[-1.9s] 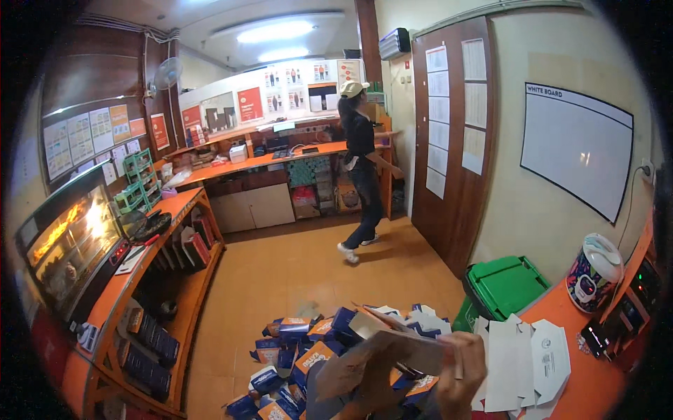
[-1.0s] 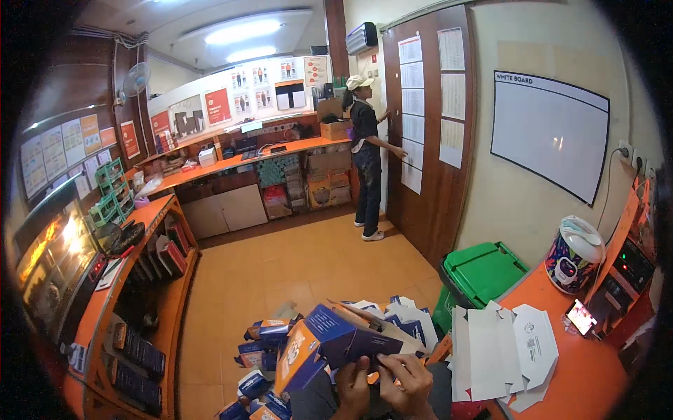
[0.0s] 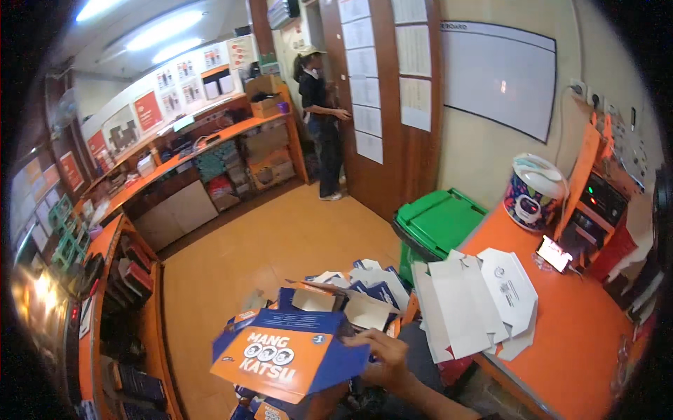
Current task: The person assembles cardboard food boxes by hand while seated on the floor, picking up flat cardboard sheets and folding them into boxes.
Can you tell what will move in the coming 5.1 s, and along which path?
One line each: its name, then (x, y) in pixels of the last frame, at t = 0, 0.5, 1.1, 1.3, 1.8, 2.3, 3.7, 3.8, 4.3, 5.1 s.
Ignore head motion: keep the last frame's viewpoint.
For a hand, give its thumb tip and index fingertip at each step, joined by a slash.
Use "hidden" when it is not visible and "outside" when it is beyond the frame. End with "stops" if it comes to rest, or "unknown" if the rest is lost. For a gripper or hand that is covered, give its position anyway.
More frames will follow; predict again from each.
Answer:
blue and orange cardboard food box: (289, 352) (318, 317) hidden hidden hidden hidden hidden hidden hidden hidden
blue and orange cardboard food box: (471, 301) (471, 299) (475, 299) (491, 281) (457, 327) (345, 341) (292, 342) (292, 344) (308, 333) (272, 342)
left hand: (336, 349)/(327, 334) (356, 334)/(344, 316) (433, 333)/(432, 317) (421, 325)/(428, 313) (387, 314)/(390, 305) (353, 371)/(320, 345) (310, 338)/(307, 332) (318, 340)/(315, 334) (359, 364)/(348, 342) (299, 339)/(314, 350)
right hand: (345, 354)/(346, 342) (420, 315)/(432, 305) (459, 302)/(459, 300) (464, 324)/(465, 310) (446, 320)/(441, 297) (369, 336)/(359, 315) (339, 355)/(332, 347) (338, 355)/(332, 345) (336, 347)/(349, 304) (347, 359)/(332, 349)

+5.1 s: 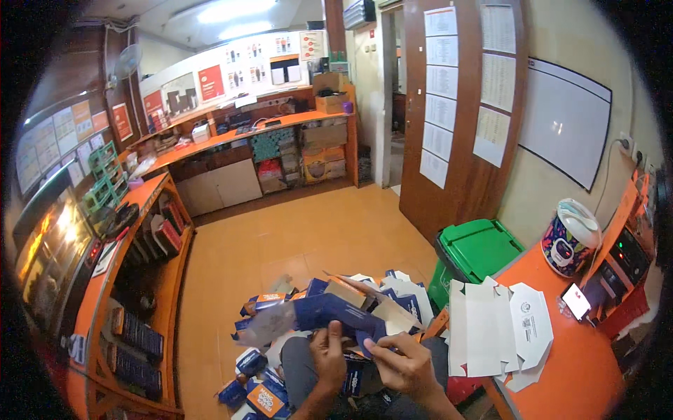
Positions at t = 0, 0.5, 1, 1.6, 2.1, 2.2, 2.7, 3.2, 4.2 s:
blue and orange cardboard food box: (321, 320) (340, 317) (340, 361) (338, 322) hidden hidden hidden hidden hidden
blue and orange cardboard food box: (494, 329) (494, 329) (494, 329) (495, 324) (510, 310) (502, 319) (481, 338) (415, 328) (348, 317)
left hand: (337, 326)/(347, 340) (395, 366)/(394, 350) (376, 367)/(371, 354) (383, 341)/(369, 321) (431, 332)/(447, 330) (433, 324)/(441, 323) (400, 318)/(413, 305) (382, 356)/(373, 333) (354, 335)/(348, 326)
right hand: (380, 353)/(371, 340) (391, 324)/(397, 306) (382, 346)/(383, 334) (450, 337)/(464, 331) (490, 355)/(491, 350) (451, 373)/(453, 360) (444, 354)/(445, 329) (413, 343)/(421, 324) (387, 348)/(387, 329)

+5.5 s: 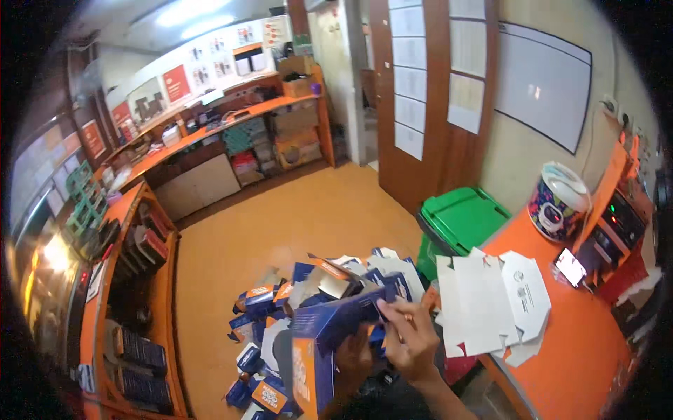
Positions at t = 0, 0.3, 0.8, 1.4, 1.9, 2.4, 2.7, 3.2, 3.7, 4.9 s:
blue and orange cardboard food box: (336, 336) (332, 308) (357, 300) (341, 337) (343, 319) hidden hidden hidden hidden hidden
blue and orange cardboard food box: (486, 302) (486, 302) (486, 302) (486, 302) (489, 295) (485, 298) (453, 310) (407, 302) (411, 309) (304, 317)
left hand: (356, 325)/(355, 321) (362, 318)/(368, 330) (396, 345)/(395, 329) (387, 343)/(380, 333) (420, 328)/(417, 305) (446, 307)/(446, 295) (373, 307)/(375, 297) (305, 307)/(323, 302) (312, 312)/(323, 310) (294, 330)/(292, 315)
right hand: (389, 314)/(389, 295) (384, 329)/(379, 316) (412, 304)/(413, 291) (385, 326)/(390, 319) (444, 313)/(458, 305) (462, 343)/(461, 337) (570, 281)/(575, 275) (561, 292)/(574, 285) (561, 264)/(571, 255) (313, 336)/(317, 324)

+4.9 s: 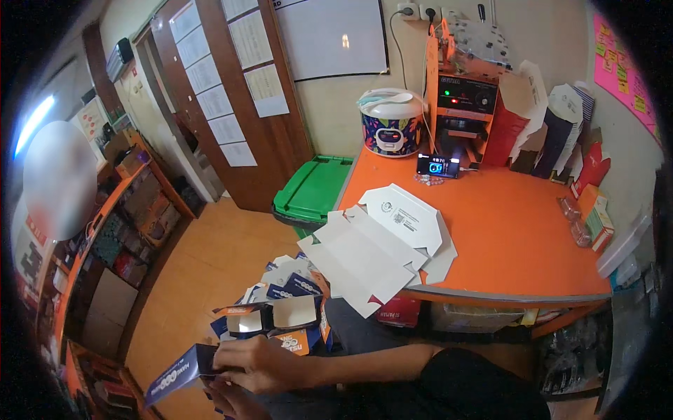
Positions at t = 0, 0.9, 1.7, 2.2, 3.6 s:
blue and orange cardboard food box: (195, 373) (198, 373) (204, 340) (191, 373) (228, 341)
left hand: (217, 385)/(214, 373) (201, 379)/(184, 375) (203, 374)/(195, 369) (207, 377)/(204, 374) (254, 350)/(237, 342)
right hand: (227, 382)/(222, 371) (231, 387)/(218, 375) (227, 377)/(207, 356) (245, 377)/(222, 366) (274, 308)/(280, 293)

